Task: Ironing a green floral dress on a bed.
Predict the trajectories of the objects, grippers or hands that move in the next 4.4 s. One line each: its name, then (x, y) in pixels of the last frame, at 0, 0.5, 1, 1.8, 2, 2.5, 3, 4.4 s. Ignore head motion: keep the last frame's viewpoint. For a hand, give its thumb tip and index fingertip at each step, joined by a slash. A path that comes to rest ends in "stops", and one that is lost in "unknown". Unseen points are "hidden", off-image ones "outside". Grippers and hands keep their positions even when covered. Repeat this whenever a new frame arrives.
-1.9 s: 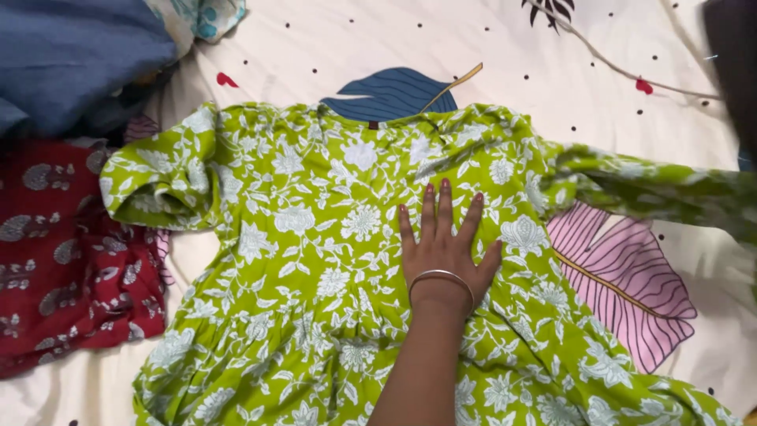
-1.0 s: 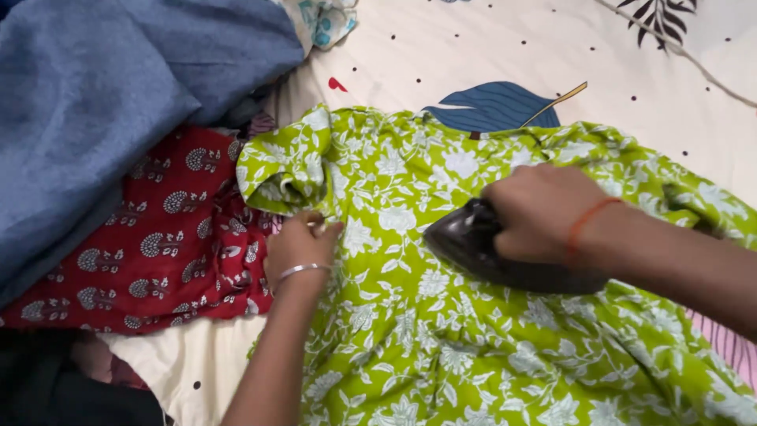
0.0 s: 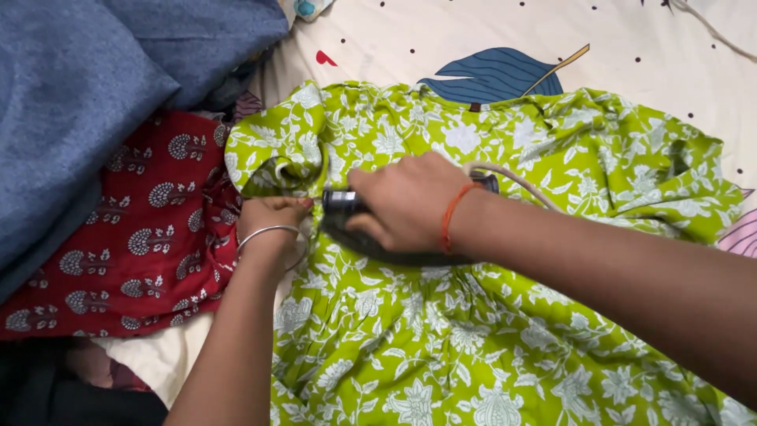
black clothes iron: (402, 227) (419, 228) (399, 236) (431, 188) (423, 153) (415, 140) (425, 181) (602, 206)
green floral dress: (444, 266) (439, 274) (439, 267) (451, 263) (450, 251) (458, 234) stops
left hand: (309, 203)/(303, 207) (307, 206)/(303, 211) (308, 200)/(298, 205) (314, 164)/(294, 184) (324, 158)/(299, 169) (311, 168)/(294, 166) (310, 166)/(292, 165) (304, 167)/(287, 167)
right hand: (355, 226)/(374, 196) (364, 217)/(389, 193) (343, 222)/(373, 198) (386, 133)/(421, 132) (386, 79)/(418, 83) (388, 64)/(428, 58) (402, 105)/(438, 111) (609, 139)/(648, 154)

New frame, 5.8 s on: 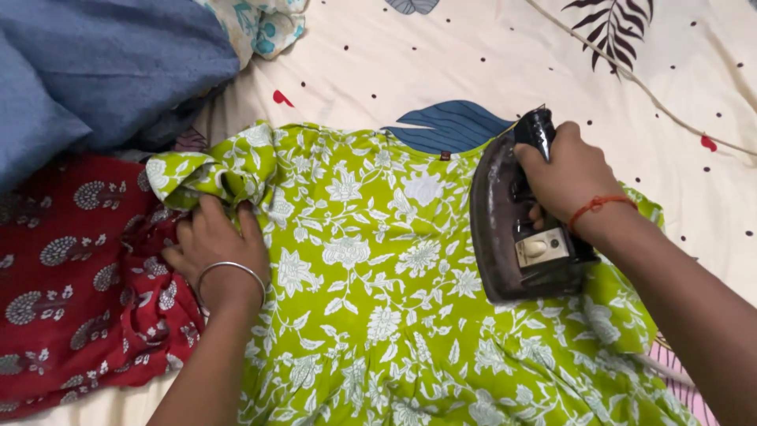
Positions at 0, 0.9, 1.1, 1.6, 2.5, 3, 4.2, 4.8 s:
black clothes iron: (529, 215) (528, 206) (521, 213) (513, 256) (513, 228) (517, 287) (521, 322) (518, 272)
green floral dress: (408, 302) (408, 302) (408, 302) (404, 330) (381, 324) hidden (396, 339) (391, 326)
left hand: (246, 209)/(217, 206) (501, 168)/(466, 140) (580, 162)/(528, 160) (542, 255)/(512, 217) (542, 219)/(511, 186) (559, 294)/(510, 250) (566, 338)/(514, 290) (565, 270)/(517, 229)
right hand: (520, 149)/(551, 155) (541, 123)/(587, 131) (569, 136)/(581, 146) (577, 329)/(592, 276) (669, 252)/(673, 237) unknown

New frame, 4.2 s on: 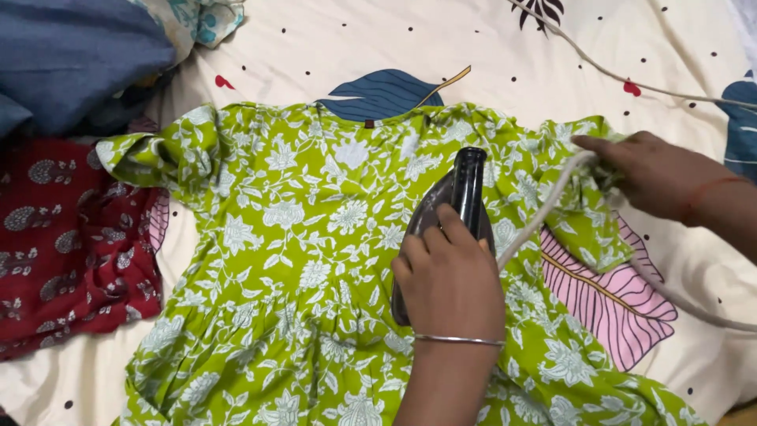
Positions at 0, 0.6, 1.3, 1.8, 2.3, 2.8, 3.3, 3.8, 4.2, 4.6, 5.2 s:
black clothes iron: (447, 234) (445, 194) (431, 214) (431, 218) (480, 169) (474, 222) (496, 188) (494, 233) (495, 230) (484, 175) (502, 232)
left hand: (485, 243)/(439, 208) (484, 187)/(440, 156) (458, 218)/(414, 180) (461, 221)/(417, 184) (482, 173)/(447, 145) (300, 263)/(279, 215) (281, 242)/(259, 199) (273, 232)/(257, 190) (274, 231)/(257, 189) (274, 225)/(258, 181) (278, 226)/(263, 185)
right hand: (621, 184)/(585, 142) (658, 153)/(646, 158) (671, 157)/(656, 166) (742, 104)/(722, 103) (472, 133)/(511, 91) (461, 193)/(510, 126) (484, 140)/(515, 113) (488, 200)/(512, 163) (488, 182)/(519, 161) (482, 132)/(511, 114) (503, 181)/(545, 154)

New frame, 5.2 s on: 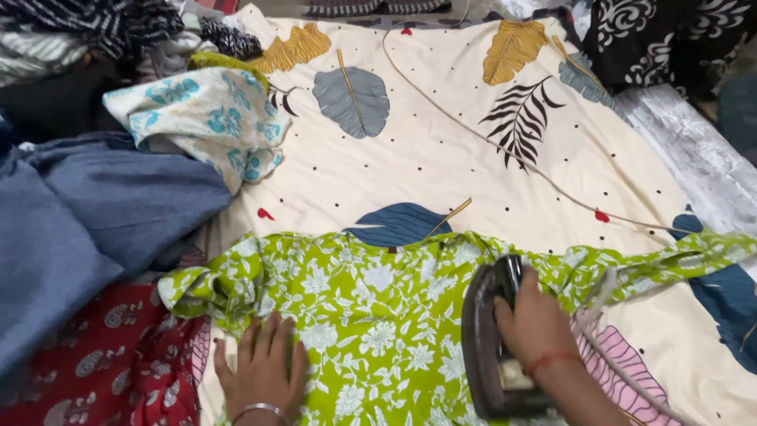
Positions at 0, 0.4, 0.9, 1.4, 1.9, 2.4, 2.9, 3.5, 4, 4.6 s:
black clothes iron: (504, 343) (496, 353) (493, 361) (489, 304) (505, 374) (491, 317) (510, 375) (496, 271) (475, 296) (462, 361)
green floral dress: (378, 355) (378, 355) (372, 347) (374, 367) (384, 386) (374, 378) (384, 359) (383, 353) (377, 358) (377, 375)
left hand: (301, 349)/(287, 311) (412, 264)/(402, 255) (431, 233)/(421, 229) (416, 225)/(402, 224) (456, 255)/(436, 242) (449, 249)/(439, 237) (436, 236)/(435, 233) (438, 236)/(430, 234) (386, 247)/(386, 231) (317, 258)/(302, 248)
right hand: (497, 297)/(529, 272) (491, 318)/(518, 289) (489, 325)/(519, 304) (485, 271)/(510, 255) (499, 337)/(526, 321) (485, 280)/(511, 264) (507, 338)/(535, 321) (488, 235)/(511, 219) (464, 259)/(485, 243) (443, 331)/(449, 291)

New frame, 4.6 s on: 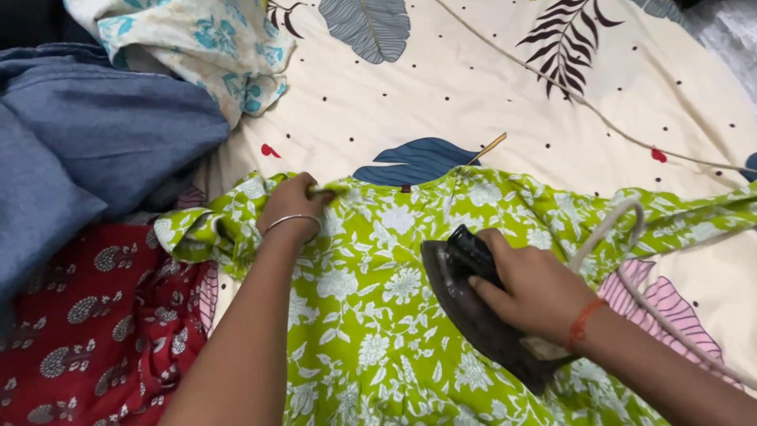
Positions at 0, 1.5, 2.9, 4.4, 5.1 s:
black clothes iron: (494, 310) (440, 236) (341, 302) (421, 318) (428, 325)
green floral dress: (396, 319) (398, 313) (386, 334) (388, 339) (392, 354)
left hand: (331, 197)/(315, 186) (312, 185)/(298, 185) (215, 203)/(223, 193) (262, 222)/(252, 204) (300, 293)/(276, 257)
right hand: (475, 278)/(482, 235) (409, 205)/(433, 181) (307, 300)/(303, 259) (402, 310)/(401, 274) (399, 301)/(412, 262)

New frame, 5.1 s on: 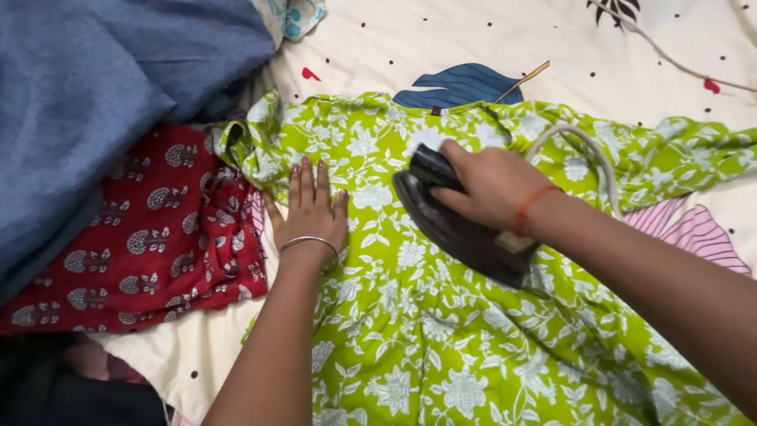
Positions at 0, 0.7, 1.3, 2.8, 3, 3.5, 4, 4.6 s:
black clothes iron: (464, 219) (535, 159) (554, 217) outside outside outside outside outside
green floral dress: (426, 254) (426, 254) (426, 254) (426, 254) (426, 254) (426, 254) (426, 254) (436, 268)
left hand: (341, 194)/(319, 162) (342, 193)/(319, 157) (341, 195)/(317, 161) (483, 274)/(465, 236) (501, 268)/(480, 228) (499, 270)/(490, 229) (488, 277)/(481, 237) (334, 242)/(311, 219)
right hand: (437, 195)/(452, 161) (526, 122)/(556, 100) (535, 175)/(566, 152) outside outside outside outside (611, 248)/(626, 227)

